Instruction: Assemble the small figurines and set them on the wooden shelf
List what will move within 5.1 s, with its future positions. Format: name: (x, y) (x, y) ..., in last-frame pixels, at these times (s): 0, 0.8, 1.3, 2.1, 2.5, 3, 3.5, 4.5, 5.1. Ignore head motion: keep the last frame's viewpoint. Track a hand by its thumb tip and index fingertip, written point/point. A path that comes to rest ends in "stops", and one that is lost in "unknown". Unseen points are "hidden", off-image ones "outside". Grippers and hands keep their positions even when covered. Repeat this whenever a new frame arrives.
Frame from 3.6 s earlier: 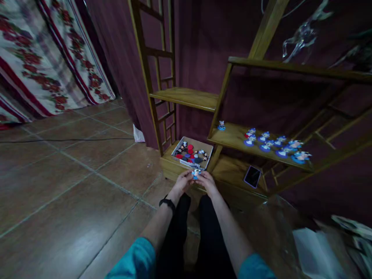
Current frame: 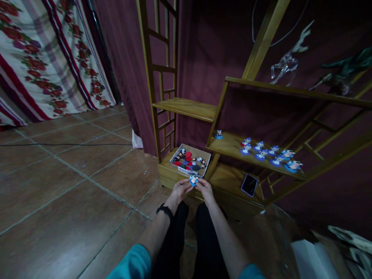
white figurine on light blue base: (194, 181) (195, 180) (197, 182) (214, 169) (226, 143) (222, 140) (220, 142) stops
right hand: (196, 182)/(197, 180) (197, 181)/(197, 178) (197, 182)/(197, 180) (215, 170)/(214, 167) (227, 143)/(227, 140) (223, 142)/(223, 139) (220, 143)/(221, 140) (227, 139)/(224, 134) (218, 135)/(218, 133)

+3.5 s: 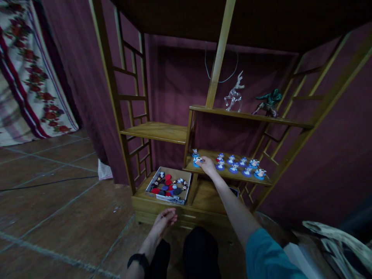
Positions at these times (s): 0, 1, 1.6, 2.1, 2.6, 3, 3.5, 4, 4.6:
left hand: (176, 212)/(176, 211) (176, 213)/(176, 211) (178, 213)/(177, 212) (179, 214)/(178, 213) (179, 214)/(178, 214) (179, 214)/(178, 214) (177, 214)/(177, 213) (166, 212)/(167, 212) (158, 182)/(157, 179)
right hand: (197, 163)/(198, 160) (203, 158)/(200, 153) (195, 155)/(194, 153) (197, 156)/(196, 155) (196, 156)/(196, 155) (203, 154)/(201, 150) (204, 172)/(202, 167) (188, 202)/(184, 202) (179, 192)/(176, 191)

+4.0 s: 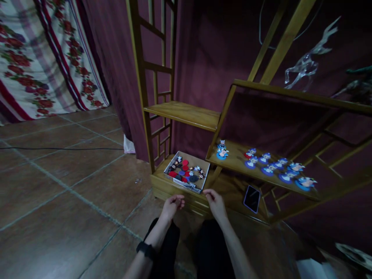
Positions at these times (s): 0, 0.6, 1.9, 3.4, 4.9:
left hand: (184, 199)/(184, 198) (177, 167)/(175, 163) (168, 161)/(168, 158) (182, 165)/(182, 162) (190, 167)/(190, 166)
right hand: (208, 195)/(203, 193) (197, 180)/(193, 179) (195, 163)/(195, 162) (192, 168)/(194, 169) (196, 164)/(197, 162)

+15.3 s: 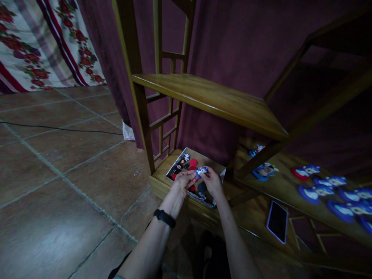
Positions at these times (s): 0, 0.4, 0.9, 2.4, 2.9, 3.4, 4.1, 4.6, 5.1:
white and purple figurine on purple base: (201, 172) (198, 171) (198, 170) (198, 169) (198, 168) (198, 169) (196, 168) (202, 182) (207, 233)
left hand: (197, 174)/(196, 173) (195, 173)/(193, 170) (195, 173)/(194, 170) (196, 172)/(194, 168) (197, 171)/(195, 169) (197, 173)/(194, 170) (193, 170)/(192, 168) (203, 189)/(199, 183) (209, 245)/(201, 230)
right hand: (201, 174)/(201, 168) (202, 174)/(201, 167) (201, 173)/(201, 173) (201, 171)/(201, 166) (202, 173)/(201, 166) (201, 173)/(200, 167) (202, 172)/(200, 167) (206, 190)/(205, 183) (216, 246)/(213, 235)

